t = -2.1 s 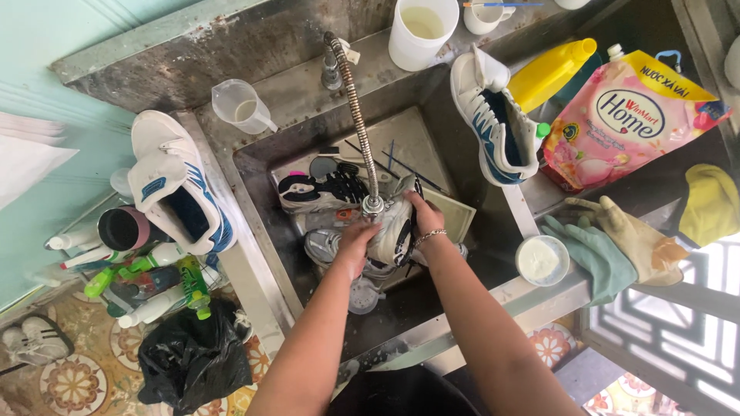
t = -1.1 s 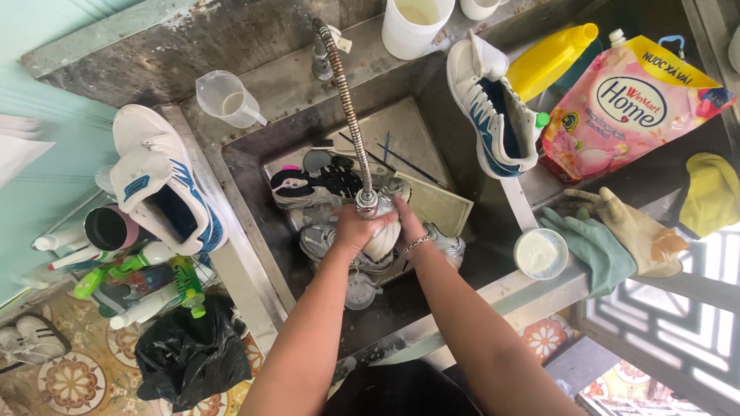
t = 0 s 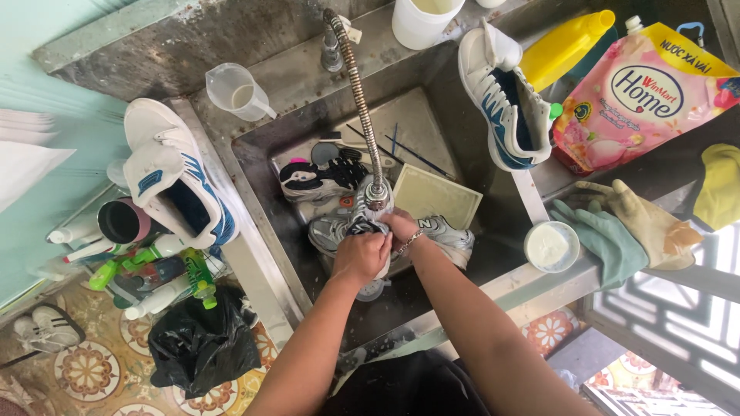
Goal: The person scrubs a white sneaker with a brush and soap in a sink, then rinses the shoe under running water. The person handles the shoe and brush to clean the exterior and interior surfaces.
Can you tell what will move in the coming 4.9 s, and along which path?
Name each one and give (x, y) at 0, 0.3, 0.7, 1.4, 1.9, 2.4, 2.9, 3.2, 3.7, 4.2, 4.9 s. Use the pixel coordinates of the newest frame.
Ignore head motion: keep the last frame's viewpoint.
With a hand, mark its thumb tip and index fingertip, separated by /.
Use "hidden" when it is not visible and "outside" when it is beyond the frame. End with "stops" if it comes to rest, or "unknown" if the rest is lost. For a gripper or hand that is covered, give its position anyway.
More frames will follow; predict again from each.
white and grey New Balance sneaker: (371, 226) (384, 217) (380, 249) (374, 262) (366, 248) (370, 240) (380, 229) (403, 215) (431, 224) (415, 297) (411, 266)
left hand: (394, 238)/(381, 248) (393, 242)/(381, 247) (359, 227)/(352, 219) (369, 224)/(361, 212) (321, 290)/(321, 282) (313, 280)/(313, 279) (311, 279)/(312, 276) (311, 271)/(311, 269) (400, 231)/(406, 229) (418, 217)/(434, 219) (375, 232)/(374, 228)
right hand: (378, 216)/(371, 211) (387, 213)/(385, 201) (381, 240)/(381, 230) (367, 248)/(366, 241) (364, 232)/(364, 217) (365, 224)/(370, 214) (375, 220)/(380, 209) (403, 208)/(408, 196) (434, 237)/(448, 213) (431, 308)/(436, 296) (435, 287)/(432, 272)

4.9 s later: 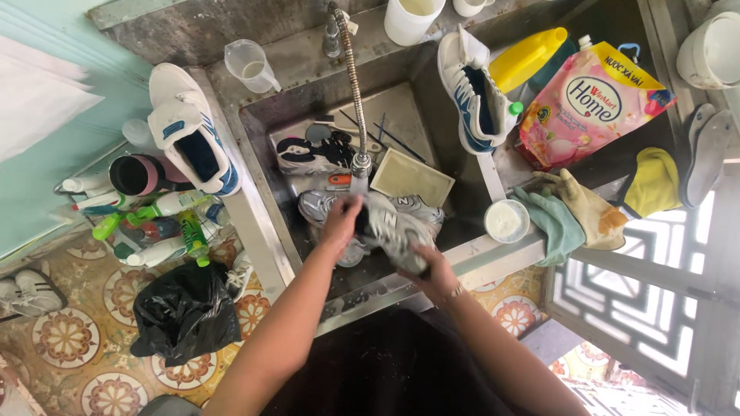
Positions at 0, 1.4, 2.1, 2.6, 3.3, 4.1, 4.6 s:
white and grey New Balance sneaker: (391, 232) (360, 176) (363, 174) (361, 174) (362, 179) (368, 185) (370, 193)
left hand: (359, 199)/(358, 198) (311, 250)/(302, 253) stops
right hand: (411, 248)/(409, 239) (382, 185)/(362, 184) (384, 187)/(364, 186) (383, 186)/(364, 186) (385, 188)/(365, 190) (389, 196)/(368, 195) (393, 204)/(372, 203)

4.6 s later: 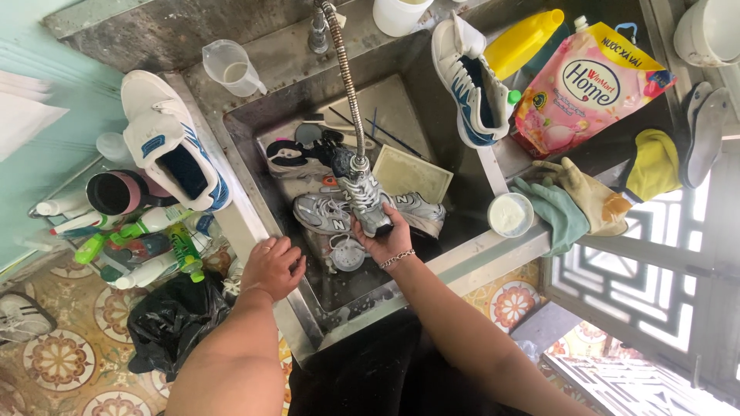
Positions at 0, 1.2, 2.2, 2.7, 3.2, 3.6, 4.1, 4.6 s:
white and grey New Balance sneaker: (361, 193) (371, 208) (401, 249) (403, 223) (377, 213) (382, 213) (382, 214) (387, 218)
left hand: (304, 259)/(294, 260) (303, 261)/(295, 260) (376, 193)/(382, 196) (328, 194)/(341, 218) (355, 193)/(345, 177) (352, 188)/(351, 179) (362, 188)/(350, 182) (354, 188)/(351, 184)
right hand: (385, 204)/(363, 204) (396, 221)/(373, 217) (426, 318)/(438, 267) (429, 242)/(425, 232) (406, 223)/(390, 222) (411, 220)/(392, 220) (410, 221)/(390, 224) (418, 224)/(398, 227)

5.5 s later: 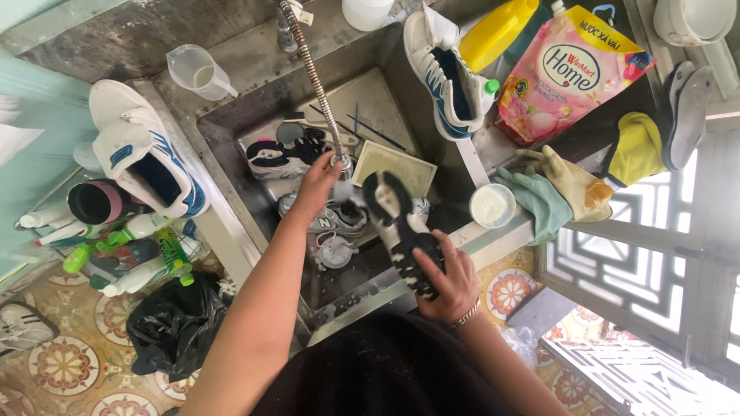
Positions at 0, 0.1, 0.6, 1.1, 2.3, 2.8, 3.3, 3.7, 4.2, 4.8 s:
white and grey New Balance sneaker: (404, 232) (419, 222) (395, 234) (394, 231) (365, 210) (355, 204) (356, 205) (363, 212) (371, 210) (374, 213)
flexible metal faucet hose with spray head: (314, 79) (321, 80) (332, 87) stops
left hand: (336, 158)/(340, 148) (350, 166)/(352, 152) (357, 168)/(374, 159) (403, 171)/(385, 173) (358, 179)/(354, 171) (348, 179)/(353, 168) (345, 177)/(353, 162) (341, 183)/(350, 167) stops
right hand: (420, 284)/(417, 246) (426, 275)/(435, 234) (425, 254)/(414, 253) (420, 249)/(404, 246) (388, 219)/(365, 217) (391, 193)/(353, 198) (393, 197)/(360, 203) (399, 212)/(372, 215) (406, 210)/(376, 209) (409, 210)/(377, 208)

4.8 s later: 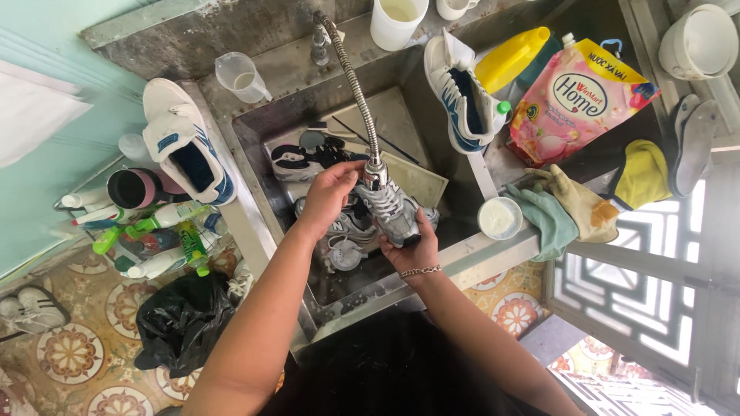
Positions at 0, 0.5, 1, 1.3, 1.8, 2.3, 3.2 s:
white and grey New Balance sneaker: (387, 208) (388, 211) (393, 214) (393, 214) (398, 215) (405, 210) (410, 221)
left hand: (356, 173)/(367, 166) (354, 172)/(358, 155) (370, 191)/(369, 179) (381, 184)/(373, 173) (373, 181)/(374, 176) (384, 204)/(386, 184) (389, 194)/(364, 199)
right hand: (420, 207)/(389, 204) (420, 220)/(391, 217) (424, 219)/(398, 215) (423, 219)/(395, 217) (430, 221)/(403, 219) (440, 218)/(419, 215) (444, 229)/(419, 227)

